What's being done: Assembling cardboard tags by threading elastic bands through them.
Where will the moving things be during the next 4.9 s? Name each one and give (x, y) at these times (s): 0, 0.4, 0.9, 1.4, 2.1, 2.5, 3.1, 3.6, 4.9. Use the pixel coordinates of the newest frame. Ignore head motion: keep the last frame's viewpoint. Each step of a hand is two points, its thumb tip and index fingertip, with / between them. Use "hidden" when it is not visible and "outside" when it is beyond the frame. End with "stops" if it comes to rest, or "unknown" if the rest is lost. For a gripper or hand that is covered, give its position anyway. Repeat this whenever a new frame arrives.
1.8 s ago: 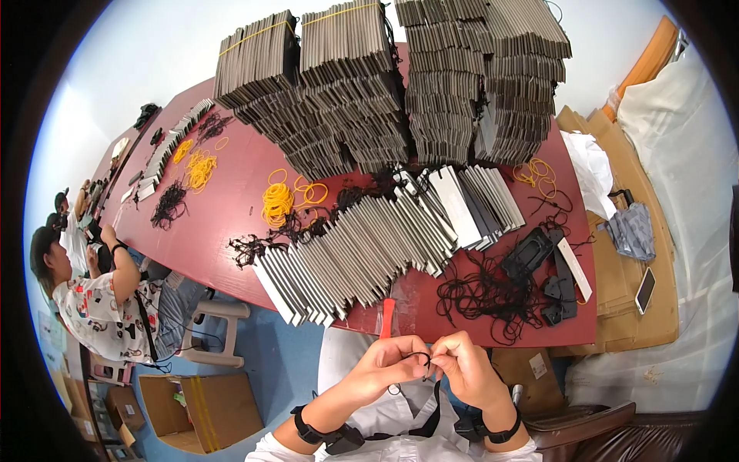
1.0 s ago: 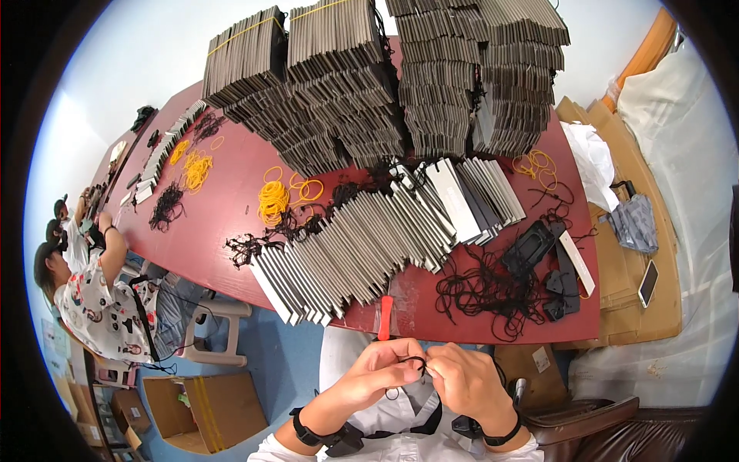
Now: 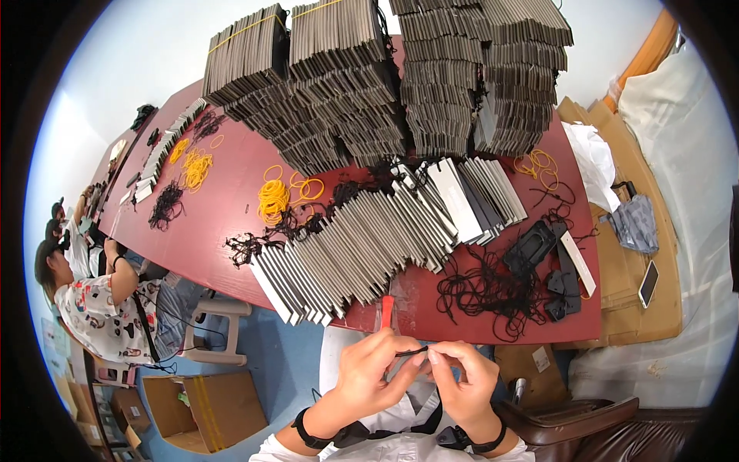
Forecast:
left hand: (423, 357)/(418, 348) (416, 348)/(414, 340) (405, 357)/(419, 349) (407, 358)/(417, 351) (418, 361)/(424, 357) (420, 362)/(426, 356) (423, 362)/(428, 354) (425, 356)/(433, 349) (380, 370)/(379, 367)
right hand: (429, 357)/(430, 346) (435, 349)/(439, 343) (440, 357)/(443, 350) (439, 355)/(442, 346) (447, 362)/(437, 349) (446, 361)/(436, 347) (446, 364)/(440, 352) (428, 366)/(428, 347) (461, 366)/(461, 363)

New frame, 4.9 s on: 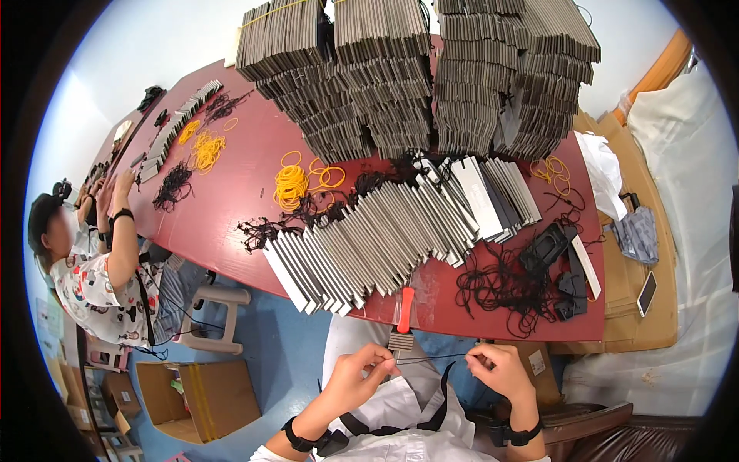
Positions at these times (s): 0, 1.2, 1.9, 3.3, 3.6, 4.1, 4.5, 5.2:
black elastic cord: (431, 358) (416, 371) (409, 375) (336, 323) (362, 246) hidden hidden hidden
grey-white cardboard tag: hidden hidden hidden (380, 372) (404, 276) (483, 189) hidden hidden
left hand: (393, 363)/(391, 360) (395, 368)/(390, 364) (406, 390)/(405, 385) (307, 279)/(309, 270) (280, 228)/(281, 213) (317, 187)/(323, 173) (348, 182)/(363, 165) (347, 186)/(358, 173)
right hand: (471, 361)/(471, 358) (432, 377)/(428, 372) (414, 381)/(414, 373) (373, 386)/(360, 358) (423, 302)/(437, 298) (484, 202)/(503, 205) (501, 271)/(512, 272) (504, 290)/(505, 291)

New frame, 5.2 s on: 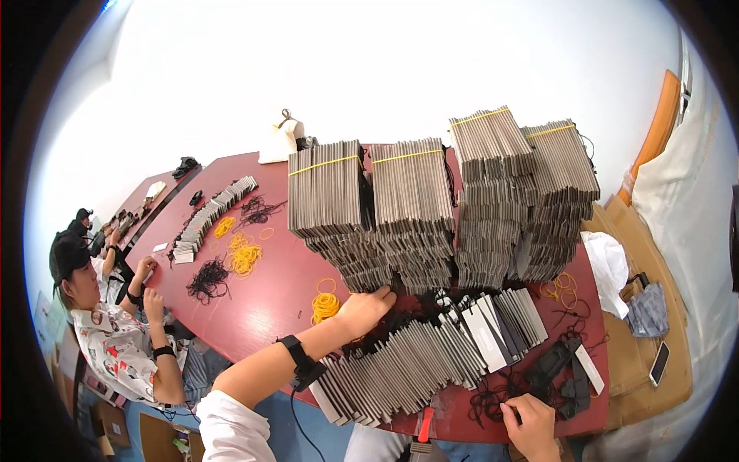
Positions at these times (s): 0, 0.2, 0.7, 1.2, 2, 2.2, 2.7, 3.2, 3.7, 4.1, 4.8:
black elastic cord: hidden hidden hidden (483, 402) (503, 406) (538, 392) (459, 417) (461, 416) (461, 421) (459, 423) (430, 393)
left hand: (376, 313)/(387, 302) (377, 314)/(384, 301) (363, 325)/(372, 311) (443, 416)/(451, 404) (446, 415)/(456, 397) (446, 413)/(456, 394) (448, 413)/(453, 401) (448, 419)/(446, 397) (452, 423)/(455, 412) (449, 424)/(452, 416) (369, 368)/(366, 369)
right hand: (510, 404)/(512, 405) (506, 408)/(510, 408) (486, 412)/(491, 408) (478, 423)/(479, 411) (523, 403)/(515, 395) (561, 388)/(565, 373) (465, 417)/(460, 412) (463, 418)/(466, 399) (464, 420)/(468, 416) (466, 417)/(472, 415) (500, 418)/(487, 413)

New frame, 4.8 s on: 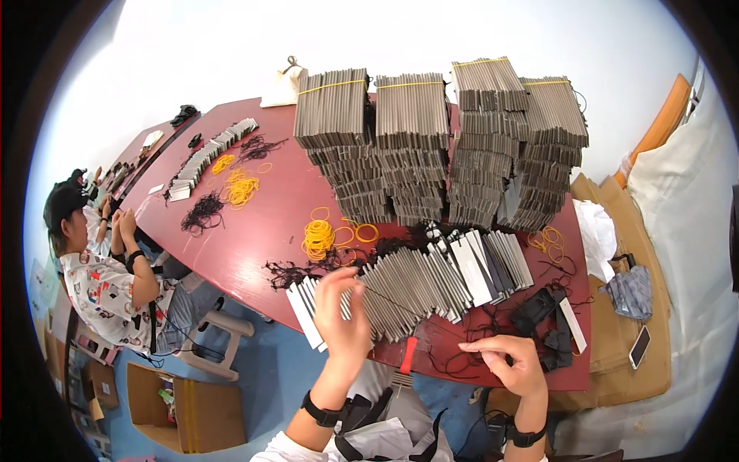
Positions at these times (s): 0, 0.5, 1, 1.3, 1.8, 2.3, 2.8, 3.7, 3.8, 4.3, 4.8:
black elastic cord: (416, 316) (461, 348) (454, 362) (448, 377) (446, 381) (441, 381) (443, 385) (449, 379) (456, 373) (453, 369) (453, 378)
left hand: (356, 286)/(354, 285) (452, 362)/(455, 360) (447, 385)/(450, 381) (442, 401)/(444, 396) (437, 400)/(440, 393) (433, 386)/(435, 381) (438, 389)/(438, 386) (446, 383)/(441, 382) (448, 376)/(444, 373) (453, 375)/(455, 365) (457, 390)/(459, 384)
right hand: (484, 354)/(472, 346) (472, 344)/(476, 339) (469, 373)/(463, 359) (463, 354)/(446, 354) (451, 380)/(450, 377) (439, 385)/(444, 380) (447, 387)/(450, 379) (450, 383)/(453, 377) (460, 377)/(462, 371) (463, 370)/(465, 365) (466, 377)/(465, 374)

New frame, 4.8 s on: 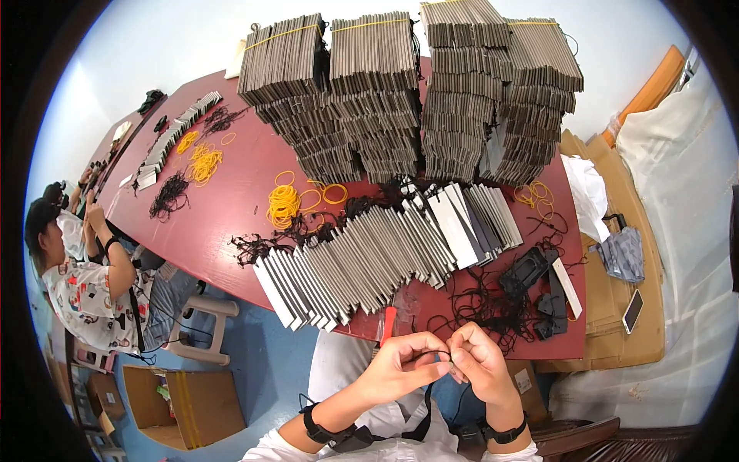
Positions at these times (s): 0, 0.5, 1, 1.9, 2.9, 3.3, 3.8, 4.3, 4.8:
black elastic cord: (439, 353) (437, 360) (432, 368) (423, 354) (425, 357) (422, 360) (425, 362) (423, 365) (425, 358)
left hand: (444, 366)/(447, 359) (437, 368)/(442, 364) (431, 376)/(438, 368) (428, 355)/(429, 345) (423, 363)/(422, 356) (423, 365)/(425, 361) (428, 367)/(431, 360) (424, 370)/(429, 360) (423, 360)/(424, 351)
right hand: (454, 352)/(452, 348) (450, 358)/(453, 352) (444, 365)/(447, 362) (445, 357)/(445, 349) (442, 361)/(443, 354) (446, 369)/(438, 354) (447, 371)/(444, 359) (444, 375)/(441, 359) (432, 369)/(434, 353)

